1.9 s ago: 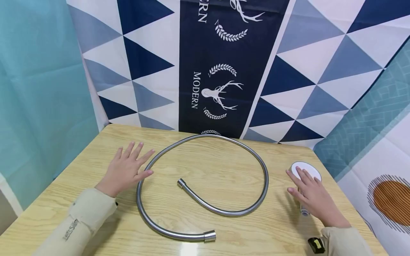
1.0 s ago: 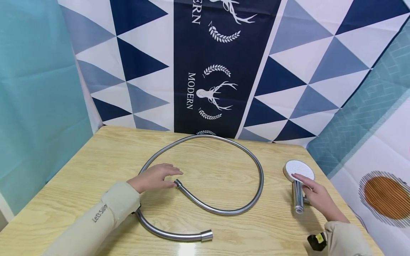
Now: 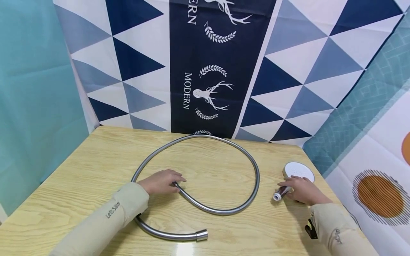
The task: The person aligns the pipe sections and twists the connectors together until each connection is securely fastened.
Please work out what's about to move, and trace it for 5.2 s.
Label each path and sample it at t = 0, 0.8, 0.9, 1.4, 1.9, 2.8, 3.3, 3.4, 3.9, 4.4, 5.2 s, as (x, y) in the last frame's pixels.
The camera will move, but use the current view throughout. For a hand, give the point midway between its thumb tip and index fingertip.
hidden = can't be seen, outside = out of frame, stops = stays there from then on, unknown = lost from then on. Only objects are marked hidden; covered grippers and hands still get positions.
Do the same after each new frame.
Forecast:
chrome and white shower head: (298, 172) (301, 176) (300, 176) (294, 169) (296, 171) (295, 172) (290, 174) (291, 173) (305, 170) (309, 161) (298, 169)
left hand: (189, 186) (183, 187) (183, 188) (180, 193) (187, 184) (194, 152) (200, 151) (204, 156) (207, 158) (203, 153) (207, 171)
right hand: (289, 191) (277, 181) (274, 177) (262, 163) (257, 164) (249, 164) (242, 169) (242, 170) (248, 166) (245, 153) (231, 164)

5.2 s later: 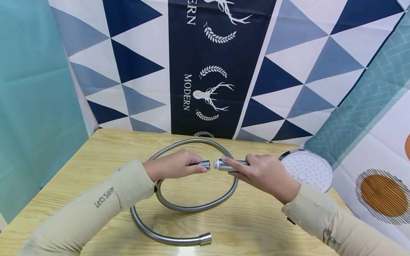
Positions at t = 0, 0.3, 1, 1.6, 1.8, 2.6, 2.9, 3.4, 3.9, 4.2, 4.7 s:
chrome and white shower head: (303, 171) (302, 175) (303, 177) (305, 180) stops
left hand: (209, 173) (211, 178) (214, 177) (215, 179) (216, 180) (219, 182) (220, 182) (219, 177) stops
right hand: (234, 166) (233, 171) (236, 172) (237, 175) (239, 176) (240, 178) stops

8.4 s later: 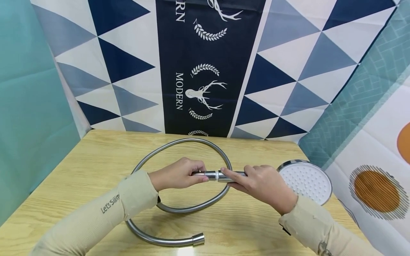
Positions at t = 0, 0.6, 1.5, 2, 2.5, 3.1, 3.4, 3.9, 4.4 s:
left hand: (213, 180) (213, 178) (217, 175) (214, 172) (214, 172) (214, 174) (214, 176) (215, 173) (212, 171)

